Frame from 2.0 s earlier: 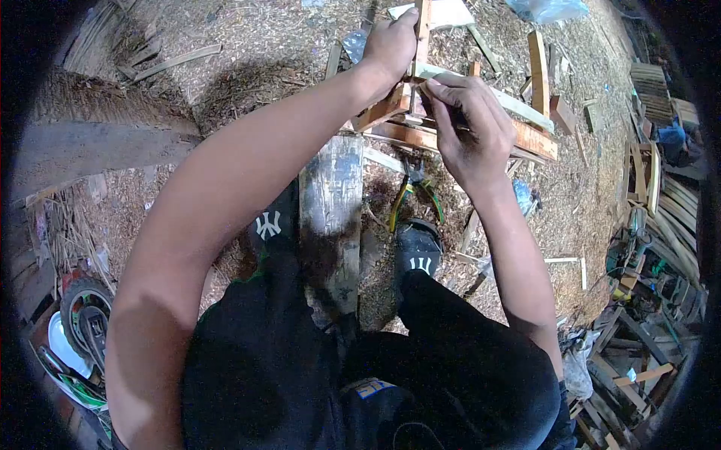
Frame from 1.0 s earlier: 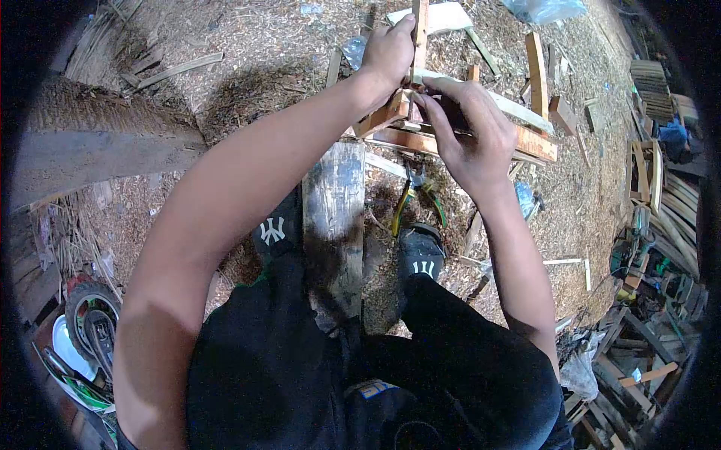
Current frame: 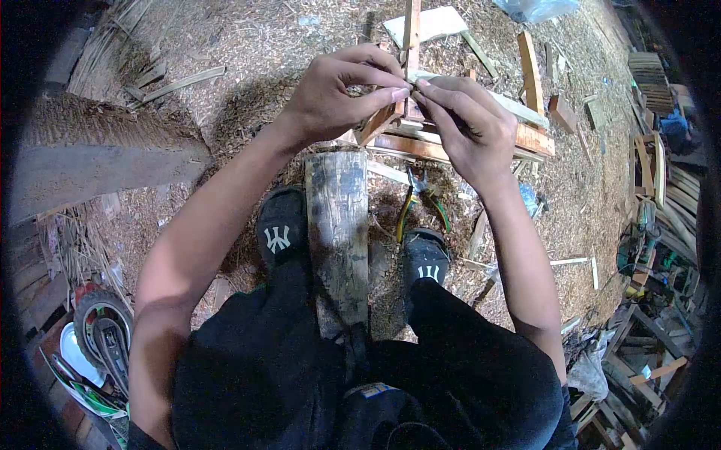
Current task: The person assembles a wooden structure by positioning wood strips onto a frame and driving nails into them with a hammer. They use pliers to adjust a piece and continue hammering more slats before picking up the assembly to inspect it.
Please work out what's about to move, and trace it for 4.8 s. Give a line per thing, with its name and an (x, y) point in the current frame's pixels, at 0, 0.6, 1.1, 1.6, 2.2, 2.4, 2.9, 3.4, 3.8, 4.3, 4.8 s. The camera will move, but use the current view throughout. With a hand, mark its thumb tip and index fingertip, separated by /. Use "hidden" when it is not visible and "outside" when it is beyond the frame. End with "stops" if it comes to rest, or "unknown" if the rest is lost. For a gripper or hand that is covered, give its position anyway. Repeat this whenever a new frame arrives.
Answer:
wooden-handled hammer: hidden hidden hidden (531, 227) (528, 135) (522, 122) (491, 120) (497, 116) (490, 120) (497, 120) (485, 122)
right hand: (426, 100)/(425, 86) (422, 103)/(425, 90) (551, 161)/(563, 146) (521, 248)/(527, 246) (551, 221)/(549, 187) (542, 207)/(539, 178) (543, 203)/(541, 152) (548, 205)/(547, 153) (543, 206)/(539, 157) (540, 204)/(542, 154) (540, 205)/(536, 155)

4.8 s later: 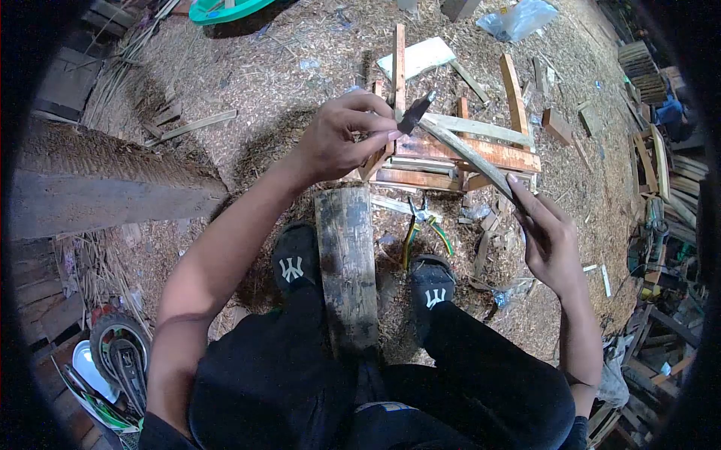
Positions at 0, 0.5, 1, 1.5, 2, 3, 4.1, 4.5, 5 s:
wooden-handled hammer: (464, 151) (466, 149) (471, 148) (487, 141) (473, 147) (460, 155) (496, 143) (460, 152) (458, 154)
left hand: (387, 136)/(392, 135) (389, 135)/(396, 133) (389, 137)/(395, 133) (387, 137)/(394, 135) (401, 158)/(399, 122) (396, 156)/(392, 126) (398, 156)/(391, 128) (402, 153)/(388, 122) (402, 160)/(379, 108)
right hand: (525, 220)/(512, 175) (534, 220)/(516, 172) (537, 218)/(524, 172) (533, 221)/(530, 175) (524, 222)/(516, 178) (522, 225)/(502, 183) (524, 217)/(525, 181) (525, 229)/(505, 185) (524, 229)/(505, 186)

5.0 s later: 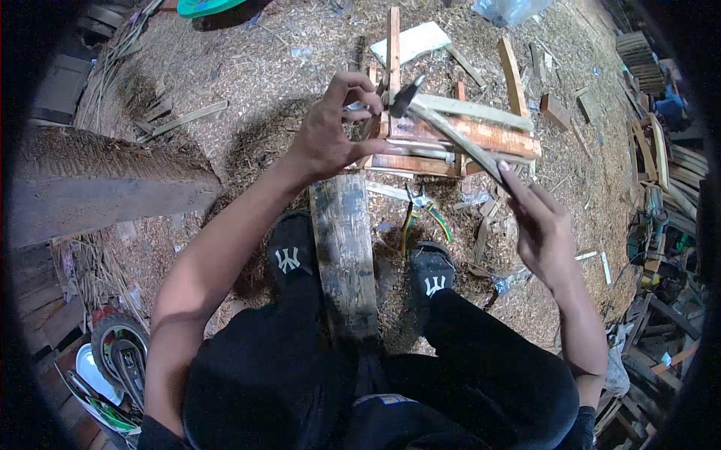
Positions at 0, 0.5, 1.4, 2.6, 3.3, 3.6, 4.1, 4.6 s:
wooden-handled hammer: (456, 137) (459, 138) (500, 111) (495, 151) (537, 232) stops
left hand: (397, 144)/(373, 91) (401, 144)/(366, 91) (394, 138)/(365, 91) (389, 127)/(401, 107) (435, 143)/(459, 113) (430, 129)/(463, 116) stops
right hand: (526, 214)/(506, 170) (526, 219)/(504, 170) (530, 203)/(521, 159) (519, 215)/(528, 179) (534, 259)/(538, 249) (529, 252)/(532, 249) (532, 217)/(535, 209) (528, 213)/(532, 210)

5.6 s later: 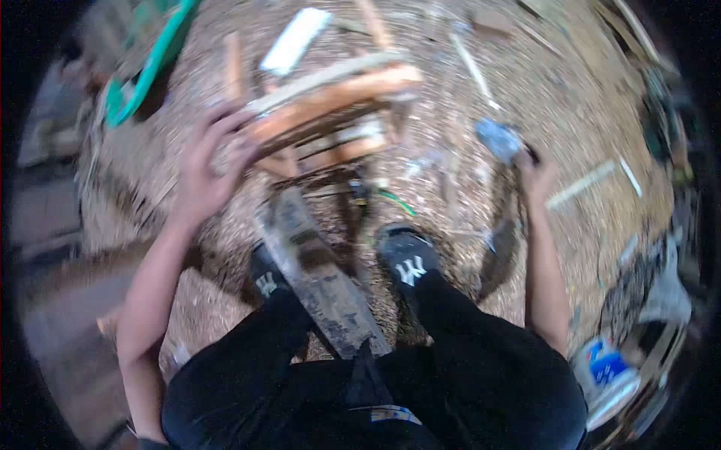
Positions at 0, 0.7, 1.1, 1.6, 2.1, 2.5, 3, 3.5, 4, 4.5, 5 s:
wooden-handled hammer: (527, 173) (527, 173) (527, 173) (527, 173) (527, 173) (527, 173) (527, 173) (527, 173) (525, 167) (521, 168) (497, 88)
left hand: (248, 148)/(246, 116) (234, 171)/(217, 139) (235, 171)/(221, 142) (237, 166)/(218, 143) (235, 167)/(221, 147) (230, 161)/(227, 153) (229, 160)/(226, 155) (233, 155)/(232, 148) (222, 157)/(227, 152) (221, 157)/(226, 151) (231, 157)/(230, 147)
right hand: (523, 151)/(527, 142) (341, 82)/(337, 64) (227, 141)/(223, 133) (232, 146)/(226, 142) (237, 150)/(230, 149) (233, 153)/(223, 152) (234, 154)/(224, 151) (356, 148)/(343, 120) (528, 197)/(535, 190) (524, 194)/(528, 188) (515, 156)/(519, 127)

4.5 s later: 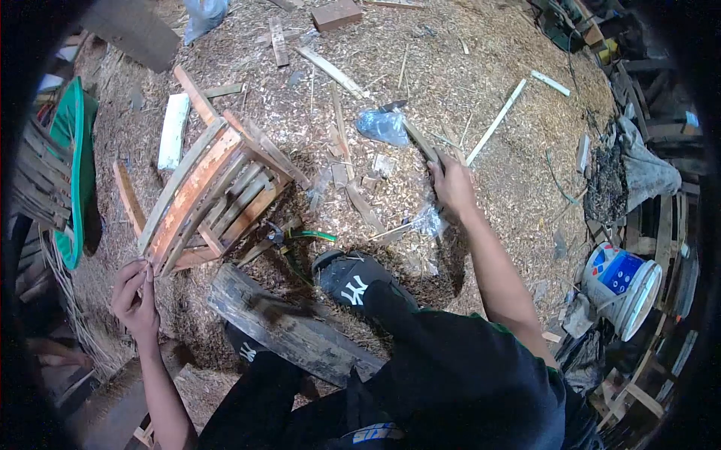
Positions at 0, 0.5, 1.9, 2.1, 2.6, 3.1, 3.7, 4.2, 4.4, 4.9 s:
wooden-handled hammer: (419, 139) (293, 104) (145, 257) (150, 254) (156, 252) (153, 258) (148, 259) (158, 266) (115, 220) (116, 227)
left hand: (147, 275)/(147, 269) (151, 274)/(146, 267) (149, 277)/(149, 279) (156, 276)/(148, 275) (163, 272)/(142, 259) stops
right hand: (434, 164)/(437, 155) (357, 153)/(352, 120) (215, 255)/(170, 246) (220, 253)/(177, 239) (225, 249)/(186, 234) (223, 248)/(174, 240) (216, 248)/(165, 240) (223, 263)/(189, 242) (196, 252)/(142, 234) (202, 250)/(137, 241)

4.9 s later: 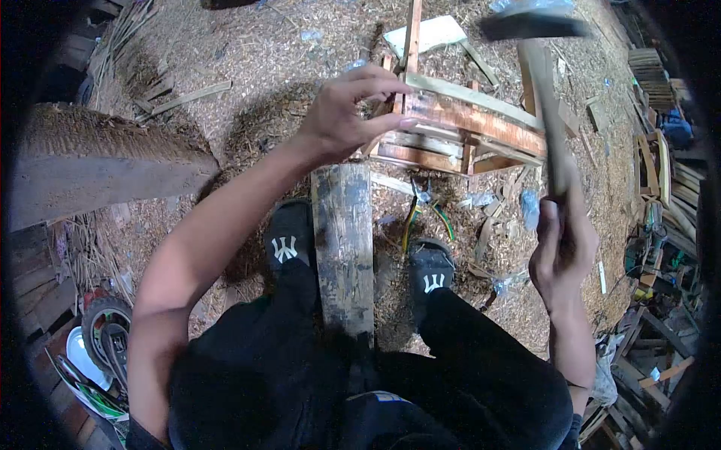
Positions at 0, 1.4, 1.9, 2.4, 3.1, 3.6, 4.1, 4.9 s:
wooden slatted stool frame: (462, 116) (462, 116) (465, 116) (456, 125) (457, 139) (451, 135) (457, 142) (454, 128)
wooden-handled hammer: (549, 112) (586, 122) (560, 102) (554, 99) (563, 113) (574, 117) (578, 131) (551, 129)
left hand: (403, 125)/(406, 97) (416, 112)/(403, 80) (430, 57)/(423, 76) (410, 54)/(403, 77) (404, 59)/(396, 79) (390, 56)/(388, 78) (399, 55)/(395, 80) (396, 38)/(404, 63)
right hand: (543, 204)/(562, 157) (567, 149)/(557, 156) (540, 111)/(528, 115) (532, 117)/(521, 125) (546, 140)/(529, 135) (553, 142)/(532, 130) (551, 161)/(537, 151) (538, 153)/(527, 146)

